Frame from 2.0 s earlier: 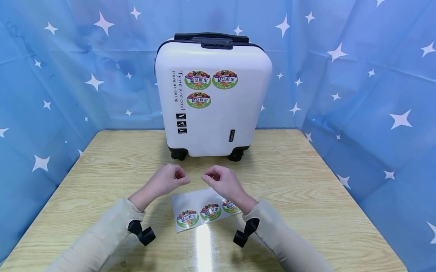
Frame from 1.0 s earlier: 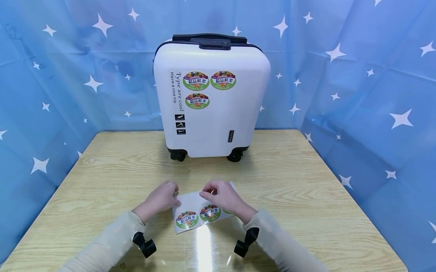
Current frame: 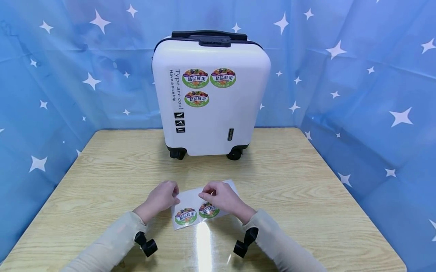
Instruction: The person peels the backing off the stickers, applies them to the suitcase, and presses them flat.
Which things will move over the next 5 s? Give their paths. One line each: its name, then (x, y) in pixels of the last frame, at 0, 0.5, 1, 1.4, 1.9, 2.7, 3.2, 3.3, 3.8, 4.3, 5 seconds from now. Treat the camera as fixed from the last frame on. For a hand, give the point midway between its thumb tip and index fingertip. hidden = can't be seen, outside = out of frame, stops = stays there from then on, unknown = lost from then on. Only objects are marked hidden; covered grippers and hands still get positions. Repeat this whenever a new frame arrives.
white glossy sticker backing sheet: (204, 205) (206, 204) (212, 202) (214, 205) (214, 205) (213, 197) (216, 191) (216, 191) (218, 183) (221, 177) (220, 174)
oval colorful fruit sticker: (185, 217) (189, 217) (195, 215) (197, 219) (197, 219) (197, 212) (200, 205) (200, 204) (202, 200) (203, 196) (208, 195)
left hand: (183, 199) (183, 199) (188, 193) (189, 193) (186, 204) (188, 198) (192, 191) (193, 190) (198, 185) (205, 183) (209, 188)
right hand: (205, 196) (205, 196) (205, 195) (206, 195) (205, 195) (205, 195) (204, 195) (205, 195) (205, 196) (207, 193) (212, 191)

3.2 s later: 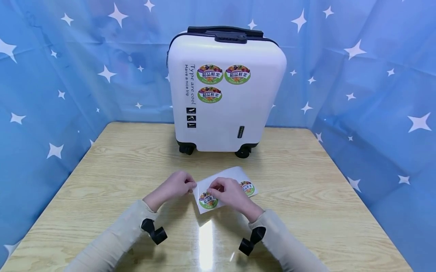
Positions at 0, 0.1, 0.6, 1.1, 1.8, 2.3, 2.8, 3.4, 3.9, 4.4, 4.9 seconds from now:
white glossy sticker backing sheet: (225, 188) (225, 187) (227, 180) (231, 174) (230, 171) (229, 167) (229, 168) (228, 165) (228, 165) (227, 167) (225, 173)
oval colorful fruit sticker: (208, 200) (209, 200) (211, 196) (212, 192) (217, 191) hidden hidden hidden (225, 187) (228, 182) (229, 182)
left hand: (200, 187) (201, 186) (207, 181) (214, 179) (218, 184) (221, 182) (223, 184) (223, 183) (222, 182) (218, 180) (212, 180)
right hand: (213, 191) (213, 191) (214, 192) (216, 190) (221, 187) (222, 189) (225, 191) (225, 189) (227, 188) (234, 188) (241, 184)

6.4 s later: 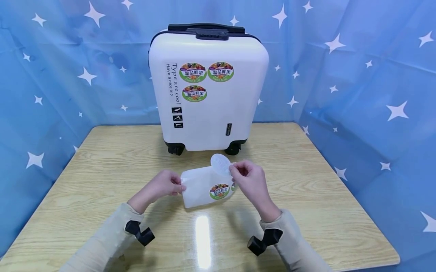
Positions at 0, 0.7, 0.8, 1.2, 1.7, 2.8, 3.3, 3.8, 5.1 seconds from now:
oval colorful fruit sticker: (221, 164) (222, 164) (222, 164) (221, 165) (221, 163) (215, 158) (212, 156) (211, 155) (213, 146)
left hand: (188, 189) (173, 190) (173, 188) (175, 183) (179, 175) (203, 162) (207, 160) (211, 163) (215, 155)
right hand: (237, 169) (237, 169) (237, 169) (236, 169) (235, 168) (229, 163) (226, 159) (220, 157) (227, 151)

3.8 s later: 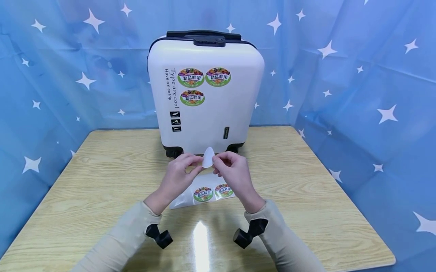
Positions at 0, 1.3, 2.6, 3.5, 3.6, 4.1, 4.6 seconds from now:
oval colorful fruit sticker: (209, 157) (211, 148) (213, 136) (217, 129) (218, 128) (220, 127) (221, 120)
left hand: (209, 165) (213, 157) (218, 145) (219, 134) (219, 133) (214, 126) (215, 121)
right hand: (218, 159) (225, 153) (230, 142) (234, 135) (235, 134) (238, 130) (238, 123)

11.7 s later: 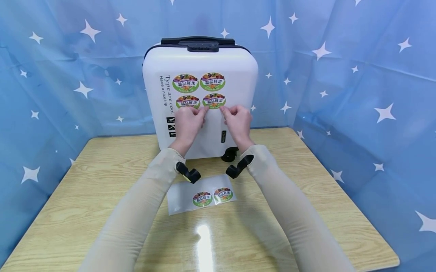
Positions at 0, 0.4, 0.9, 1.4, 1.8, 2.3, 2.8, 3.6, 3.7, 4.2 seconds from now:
left hand: (212, 113) (213, 112) (213, 115) (215, 122) (215, 130) (214, 141) (213, 151) (210, 164) (209, 165) (205, 172)
right hand: (228, 110) (229, 109) (229, 115) (229, 123) (227, 129) (226, 139) (227, 147) (224, 159) (224, 161) (223, 168)

